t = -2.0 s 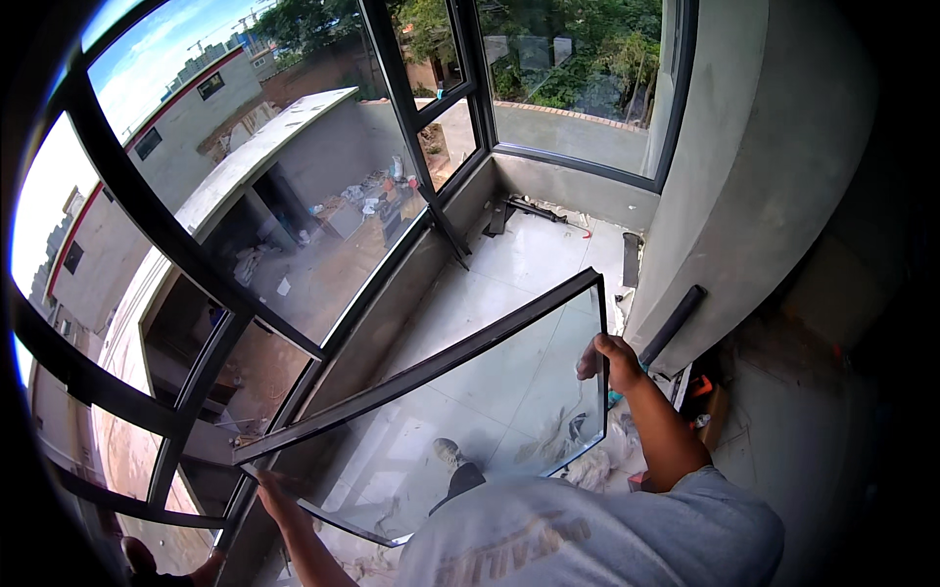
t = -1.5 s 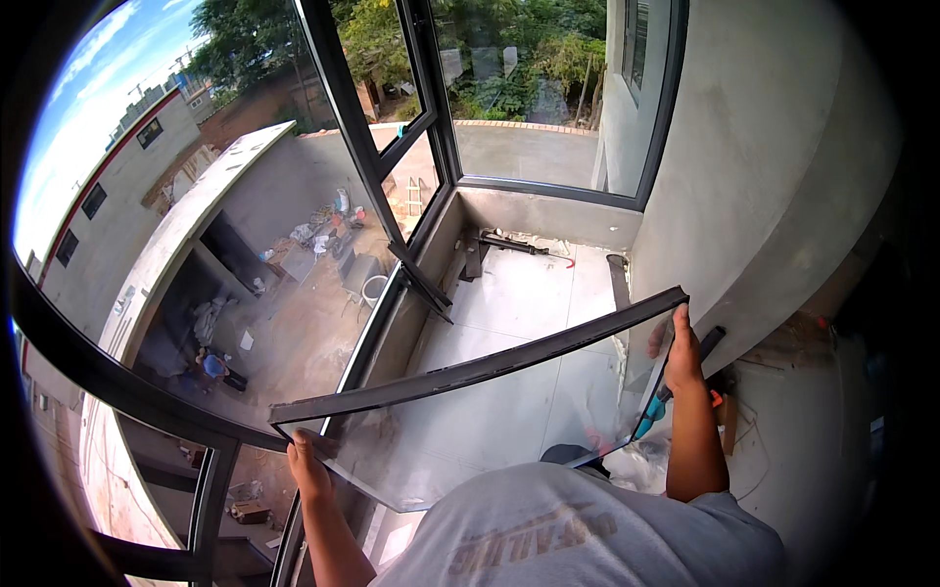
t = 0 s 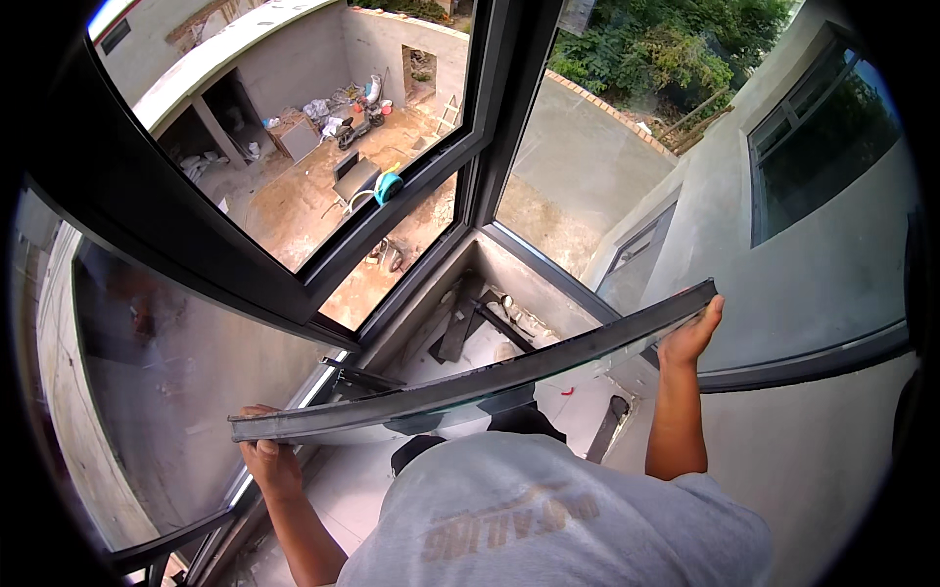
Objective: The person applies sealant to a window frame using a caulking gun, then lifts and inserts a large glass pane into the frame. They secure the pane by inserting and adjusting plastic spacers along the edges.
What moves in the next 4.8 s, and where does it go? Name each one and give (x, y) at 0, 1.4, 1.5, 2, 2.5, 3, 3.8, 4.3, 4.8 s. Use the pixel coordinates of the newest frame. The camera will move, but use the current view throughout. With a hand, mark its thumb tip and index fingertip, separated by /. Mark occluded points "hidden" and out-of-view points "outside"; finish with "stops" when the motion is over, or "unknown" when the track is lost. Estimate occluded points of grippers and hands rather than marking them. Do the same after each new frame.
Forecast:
black-edged glass pane: (485, 396) (419, 280) (413, 285) (399, 283) (399, 279) (396, 276) (394, 272) (408, 258) (421, 244)
left hand: (266, 445)/(269, 420) (322, 397)/(294, 386) (328, 388)/(304, 373) (333, 366)/(308, 355) (332, 362)/(310, 351) (334, 360)/(307, 353) (329, 350)/(307, 344) (318, 353)/(294, 353) (310, 362)/(278, 363)
right hand: (724, 302)/(690, 295) (542, 160)/(525, 146) (539, 159)/(520, 146) (534, 155)/(511, 142) (530, 152)/(507, 136) (528, 144)/(504, 133) (516, 150)/(497, 133) (507, 152)/(494, 139) (500, 152)/(485, 143)

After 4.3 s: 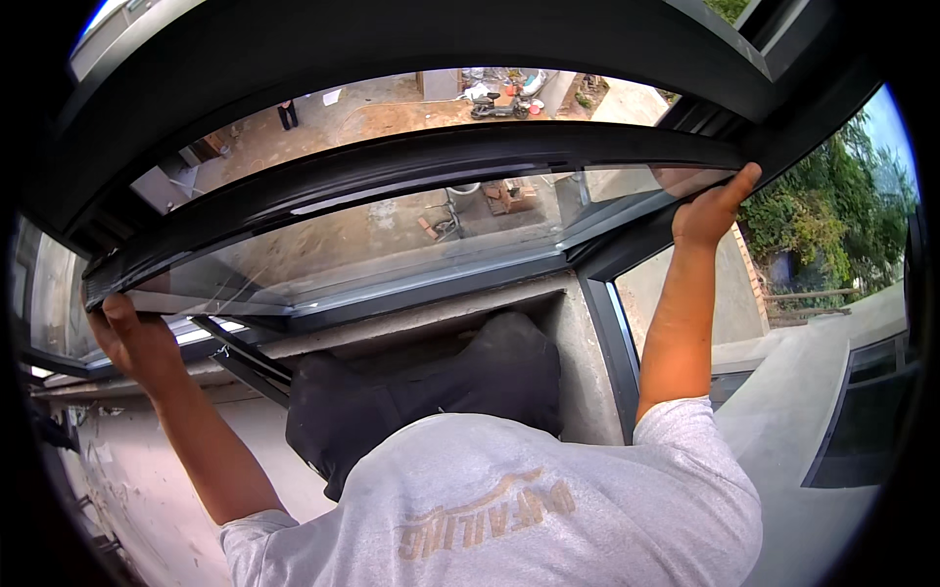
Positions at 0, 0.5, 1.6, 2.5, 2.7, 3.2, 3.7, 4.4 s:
black-edged glass pane: (411, 227) (425, 217) (415, 196) (381, 199) (382, 195) (395, 184) (409, 178) (396, 178)
small white plastic spacer: hidden hidden hidden hidden hidden hidden (312, 297) (320, 339)
left hand: (110, 301)/(113, 266) (101, 305)/(101, 262) (193, 244)/(134, 222) (288, 239)/(185, 196) (287, 232)/(191, 189) (290, 286)/(258, 251) (326, 295)/(308, 307) (326, 340)/(324, 349)
right hand: (760, 173)/(726, 143) (752, 160)/(722, 131) (658, 165)/(703, 148) (570, 176)/(643, 135) (571, 172)/(646, 132) (521, 213)/(595, 164) unknown

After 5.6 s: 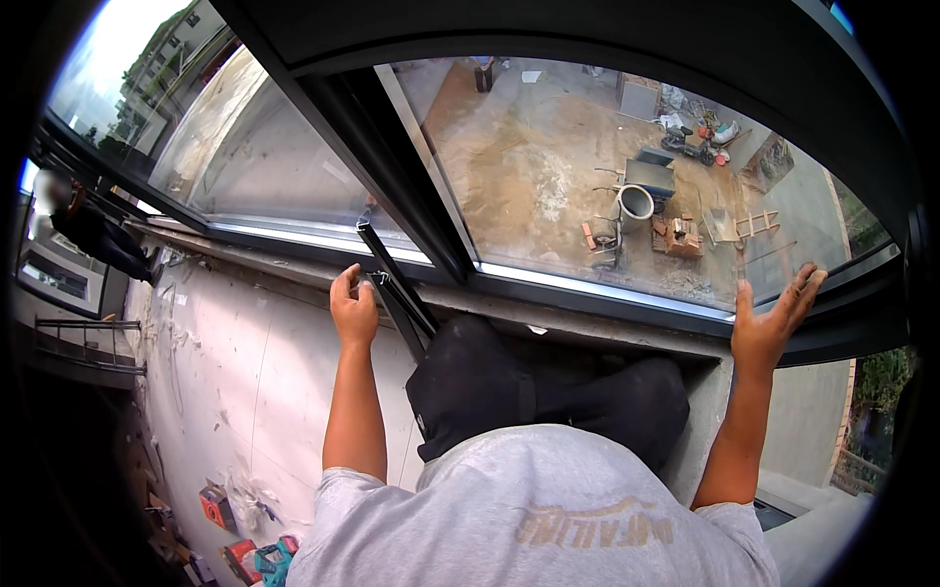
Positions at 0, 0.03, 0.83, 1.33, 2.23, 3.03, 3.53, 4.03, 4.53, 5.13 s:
black-edged glass pane: (602, 183) (602, 183) (614, 184) (617, 196) stops
long black glazing bead: (399, 279) (399, 279) (321, 324) (575, 313) (770, 194) (765, 224) (581, 309) (667, 144) (651, 107) (635, 99)
left hand: (365, 285)/(356, 266) (367, 281)/(356, 262) (282, 318)/(270, 288) (699, 332)/(675, 272) (474, 178)/(467, 133) (491, 240)/(496, 200) (607, 344)/(612, 286) (532, 110)/(576, 145) (529, 67)/(569, 99) (536, 63)/(560, 92)
right hand: (752, 282)/(812, 261) (752, 283)/(811, 260) (746, 286)/(811, 264) (745, 298)/(786, 266) (883, 265)/(849, 240) (877, 291)/(841, 257) (680, 375)/(703, 332) (825, 266)/(830, 231) (841, 276)/(852, 266) (877, 240)/(844, 208)

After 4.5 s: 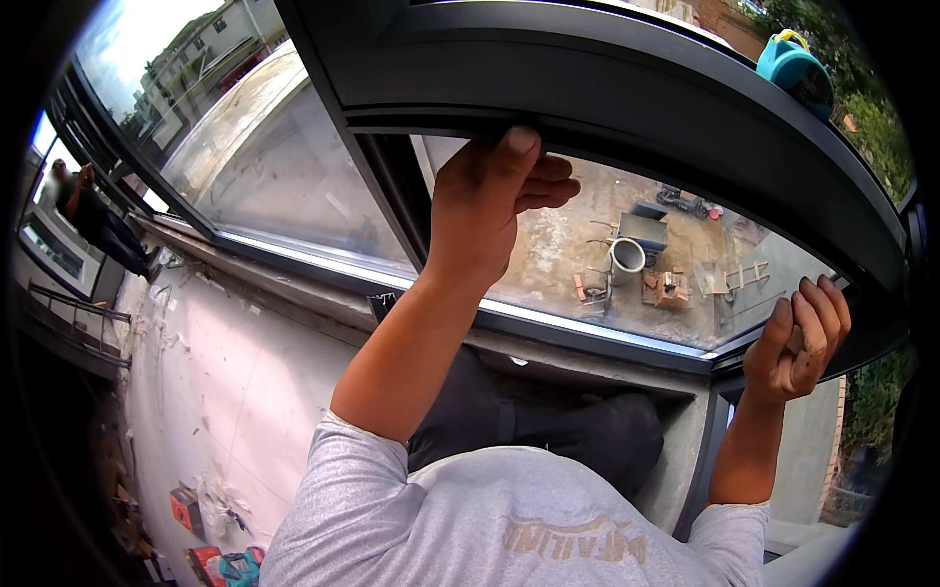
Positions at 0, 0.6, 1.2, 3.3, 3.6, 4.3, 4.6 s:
long black glazing bead: (617, 158) (611, 157) (655, 168) (654, 202) (669, 217) (607, 210) (616, 211)
left hand: (520, 128)/(551, 152) (524, 126)/(545, 147) (471, 126)/(498, 138) (594, 121)/(502, 10) (591, 117)/(503, 12) (593, 162)/(535, 2) (566, 172)/(538, 3)
right hand: (791, 292)/(800, 282) (833, 259)/(797, 235) (861, 293)/(869, 281) unknown

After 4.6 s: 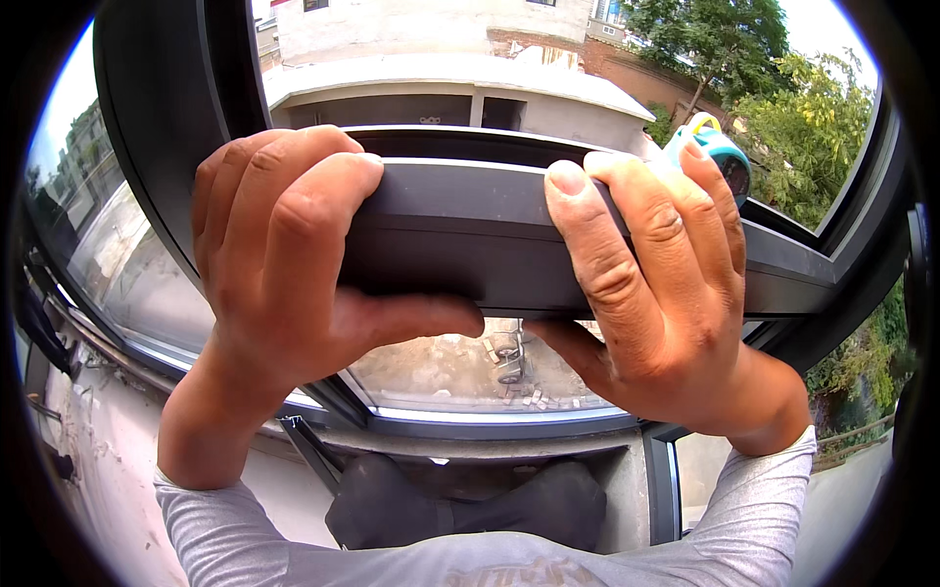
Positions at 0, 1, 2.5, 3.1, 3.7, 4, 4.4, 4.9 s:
long black glazing bead: (507, 305) (512, 288) (508, 218) stops
short black glazing bead: (310, 455) hidden (292, 474) (271, 402) (301, 372) (290, 366) (306, 347) (297, 367)
left hand: (436, 328)/(375, 158) (467, 287)/(440, 137) (283, 450)/(275, 447) (272, 352)/(263, 349) (309, 337)/(274, 327) (306, 321)/(232, 316) (345, 361)/(285, 353) (316, 356)/(286, 346)
right hand: (564, 302)/(570, 180) (797, 302)/(800, 246) (531, 497)/(533, 492) (488, 511)/(488, 500) (505, 512)/(505, 504) (504, 508)/(505, 500) (481, 477)/(481, 464) (296, 410)/(279, 400)

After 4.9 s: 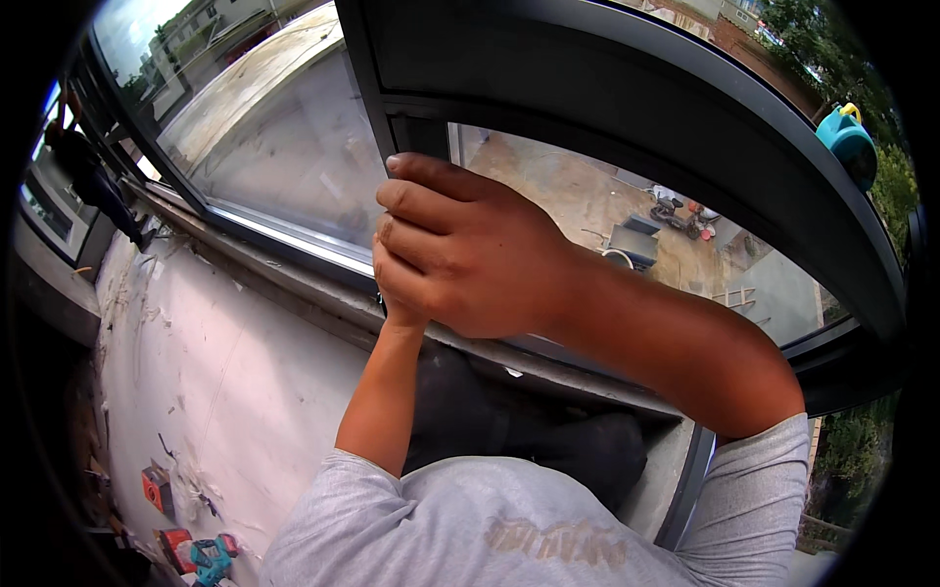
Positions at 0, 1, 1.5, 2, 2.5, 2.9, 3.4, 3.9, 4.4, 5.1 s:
short black glazing bead: (429, 227) (442, 234) (443, 241) (437, 230) (433, 219) (419, 217) (436, 215) (439, 223) (443, 230) (446, 249)
left hand: (436, 230)/(407, 214) (465, 251)/(433, 228) (465, 254)/(434, 253) (465, 244)/(411, 226) (389, 149)/(386, 157) (412, 214)/(396, 176) (447, 262)/(424, 234) (449, 275)/(435, 256) (450, 281)/(428, 278) (478, 306)/(455, 312)
right hand: (424, 266)/(411, 250) (397, 207)/(390, 187) (412, 215)/(405, 199) (400, 206)/(397, 196) (368, 204)/(377, 204) (368, 200)/(375, 193) (370, 196)/(382, 189) (368, 207)/(382, 195) (361, 200)/(378, 201) (376, 192)/(399, 204)

